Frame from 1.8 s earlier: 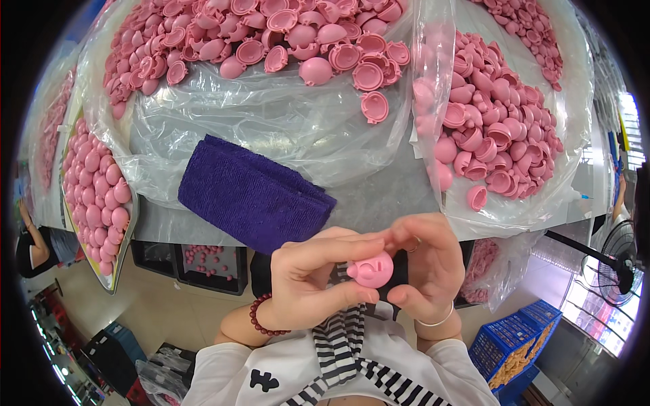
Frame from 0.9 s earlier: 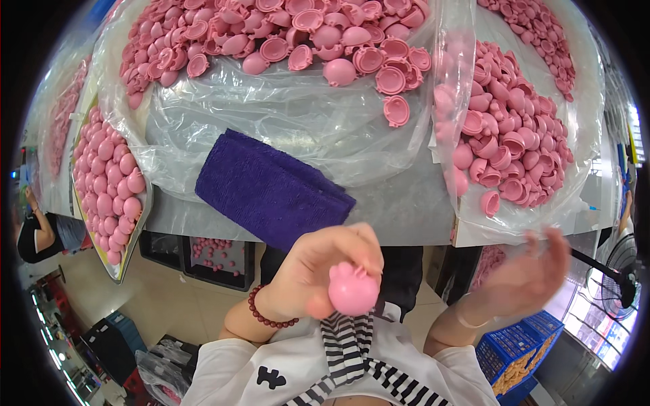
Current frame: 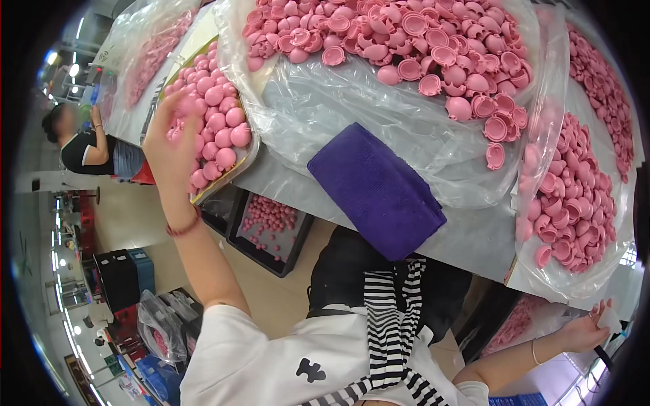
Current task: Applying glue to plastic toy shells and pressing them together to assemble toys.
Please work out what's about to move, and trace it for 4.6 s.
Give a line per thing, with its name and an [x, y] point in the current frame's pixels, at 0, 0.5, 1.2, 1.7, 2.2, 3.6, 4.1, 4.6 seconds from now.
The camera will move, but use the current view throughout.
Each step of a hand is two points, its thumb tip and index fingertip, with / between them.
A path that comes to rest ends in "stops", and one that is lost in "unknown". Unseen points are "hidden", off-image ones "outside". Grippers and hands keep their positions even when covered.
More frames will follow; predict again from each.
glue bottle with blue nozzle: [609, 321] [596, 323] [582, 324] [539, 303] [549, 311] [546, 308] [548, 307] [559, 336]
pink toy back shell: [495, 155] [495, 155] [506, 163] [478, 284] [473, 289] [466, 281] [460, 282] [469, 283]
left hand: [199, 109]/[190, 92] [324, 60]/[325, 40] [494, 161]/[506, 151] [460, 294]/[480, 281] [458, 302]/[476, 264] [450, 301]/[471, 261] [448, 302]/[465, 262] [448, 296]/[470, 253]
right hand: [607, 328]/[613, 306] [591, 337]/[600, 307] [581, 338]/[588, 305] [511, 320]/[517, 286] [527, 348]/[548, 287] [507, 383]/[528, 293] [507, 378]/[527, 294] [553, 367]/[575, 324]

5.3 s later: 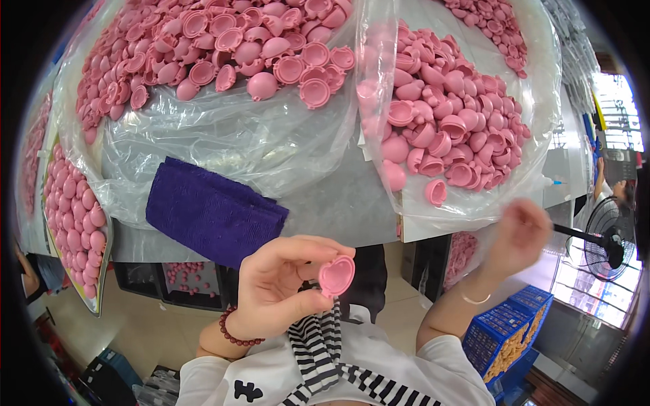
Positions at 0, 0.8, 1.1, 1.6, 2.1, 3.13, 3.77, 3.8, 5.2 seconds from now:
glue bottle with blue nozzle: [542, 182] [542, 182] [542, 182] [542, 182] [542, 182] [542, 176] [542, 214] [542, 215] [455, 245]
pink toy back shell: [336, 275] [286, 270] [311, 268] [319, 274] [332, 285] [302, 282] [56, 217] [55, 216] hidden
pink toy face shell: [436, 192] [339, 229] [346, 274] [326, 274] [336, 289] [301, 290] hidden hidden hidden
left hand: [328, 307]/[329, 255] [282, 306]/[269, 247] [312, 295]/[301, 249] [335, 303]/[328, 248] [343, 320]/[339, 268] [282, 303]/[323, 268] [62, 208]/[56, 199] [62, 200]/[56, 190] [177, 38]/[196, 34]
right hand: [499, 201]/[522, 199] [349, 250]/[348, 210] [344, 271]/[351, 243] [340, 288]/[341, 269] [349, 319]/[320, 248] [535, 178]/[541, 176] [545, 212]/[546, 195] [546, 214]/[547, 196] [469, 266]/[437, 210]

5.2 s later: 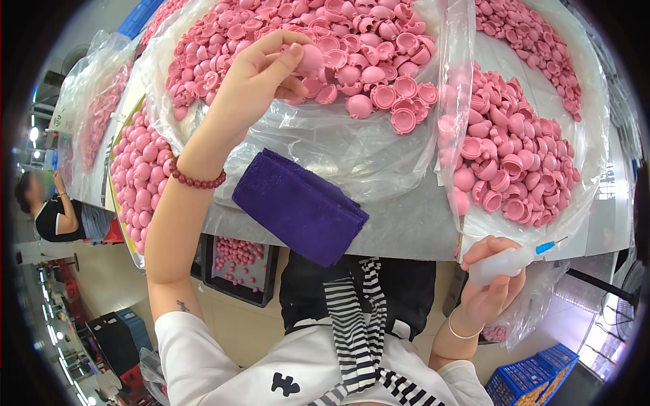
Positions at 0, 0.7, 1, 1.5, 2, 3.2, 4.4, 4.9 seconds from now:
glue bottle with blue nozzle: [503, 264] [451, 269] [479, 267] [483, 288] [481, 273] [530, 304] [526, 303] [536, 303]
pink toy back shell: [308, 60] [391, 267] [385, 266] [391, 267] [392, 268] [385, 266] stops
left hand: [299, 49]/[314, 49] [387, 294]/[405, 245] [380, 292]/[395, 236] [377, 289]/[386, 241] [377, 290]/[388, 243] [377, 280]/[382, 229] stops
right hand: [511, 283]/[492, 236] [446, 290]/[422, 258] [478, 288]/[482, 231] [476, 365]/[469, 281] [492, 316]/[464, 259] [521, 301]/[534, 299] [522, 301]/[534, 296] [527, 303]/[537, 293]

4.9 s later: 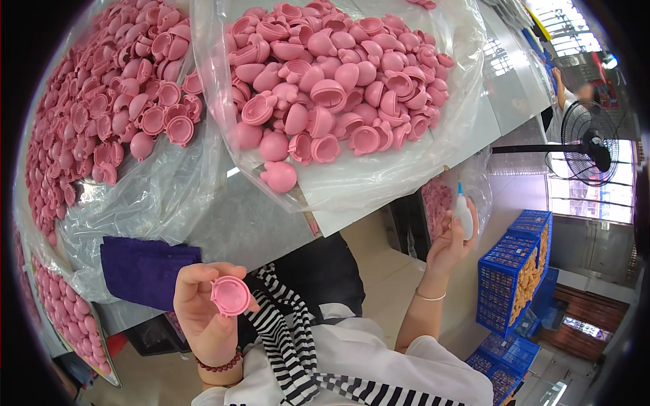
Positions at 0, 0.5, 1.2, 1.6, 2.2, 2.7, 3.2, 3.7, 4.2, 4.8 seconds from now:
glue bottle with blue nozzle: [463, 216] [441, 226] [452, 224] [451, 208] [457, 208] [441, 202] [440, 201] [469, 226] [308, 327] [257, 338]
pink toy back shell: [231, 295] [227, 295] [240, 296] [245, 299] [247, 298] [247, 297] [246, 296] [253, 295] [239, 296] [245, 290]
left hand: [227, 318]/[210, 261] [225, 318]/[207, 262] [234, 318]/[218, 262] [240, 321]/[227, 267] [242, 319]/[232, 267] [241, 317]/[231, 266] [240, 315]/[230, 265] [252, 320]/[236, 264] [250, 317]/[213, 284] [255, 312]/[223, 277]
right hand: [455, 216]/[462, 200] [436, 220]/[450, 211] [443, 225]/[458, 208] [451, 210]/[450, 194] [463, 211]/[456, 193] [452, 202]/[437, 192] [450, 197]/[435, 191] [479, 233]/[471, 203] [377, 351]/[313, 266] [330, 366]/[282, 286]

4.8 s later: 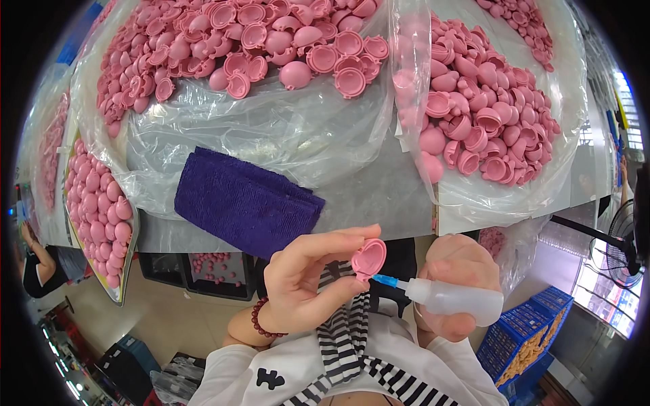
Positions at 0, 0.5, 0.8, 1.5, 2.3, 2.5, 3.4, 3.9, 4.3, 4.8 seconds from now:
glue bottle with blue nozzle: [455, 299] [455, 297] [463, 293] [507, 274] [574, 180] stops
pink toy back shell: [369, 259] [370, 263] [370, 263] [367, 267] [334, 276] [349, 279] [360, 262] [369, 256] [365, 265] [310, 261]
pink toy face shell: hidden hidden hidden hidden [506, 176] [504, 174] [392, 266] [380, 259] [375, 270] [330, 266]
left hand: [363, 283]/[356, 239] [362, 287]/[359, 241] [363, 289]/[361, 240] [359, 291]/[358, 253] [295, 291]/[337, 237] [307, 290]/[350, 239] [356, 286]/[350, 242] [370, 281]/[368, 236] [375, 300]/[373, 241] [252, 268]/[336, 241]
right hand: [458, 343]/[430, 264] [462, 356]/[443, 261] [475, 348]/[450, 255] [522, 308]/[531, 236] [560, 199]/[577, 199] [506, 188]/[516, 172] [385, 270]/[393, 239] [388, 264]/[388, 247] [386, 273]/[408, 232] [578, 201]/[587, 207]

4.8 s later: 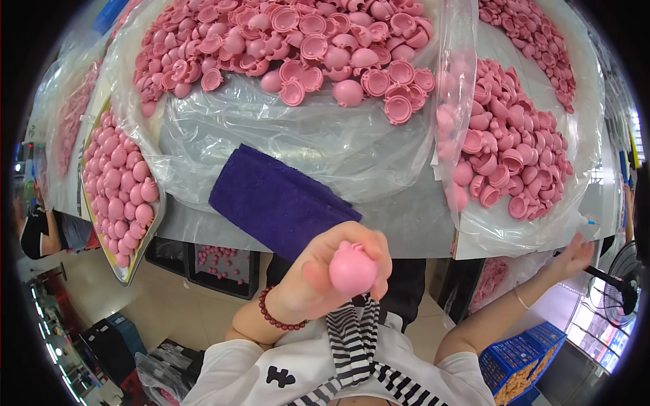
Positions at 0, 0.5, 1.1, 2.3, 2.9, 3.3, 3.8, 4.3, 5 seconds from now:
glue bottle with blue nozzle: [579, 219] [579, 264] [549, 277] [494, 319] [496, 316] [499, 310] [487, 305] [583, 225] [580, 213]
pink toy back shell: [352, 269] [169, 200] hidden hidden hidden hidden hidden hidden hidden
pink toy face shell: [356, 276] [177, 204] hidden hidden hidden hidden hidden hidden hidden
pink toy back shell: [211, 79] [211, 79] [206, 80] [393, 270] [397, 274] [396, 276] [388, 270] [398, 284] [400, 284]
left hand: [299, 270]/[374, 253] [172, 206]/[161, 184] [214, 85]/[208, 67] [378, 293]/[389, 244] [379, 295]/[392, 248] [379, 296]/[391, 249] [382, 291]/[384, 252] [380, 293]/[390, 257] [382, 305]/[395, 258]
right hand: [580, 238]/[589, 244] [584, 267]/[584, 249] [551, 280]/[551, 236] [462, 376]/[467, 291] [466, 375]/[465, 290] [470, 371]/[471, 282] [447, 359]/[458, 279] [577, 227]/[586, 229] [513, 217]/[524, 201]

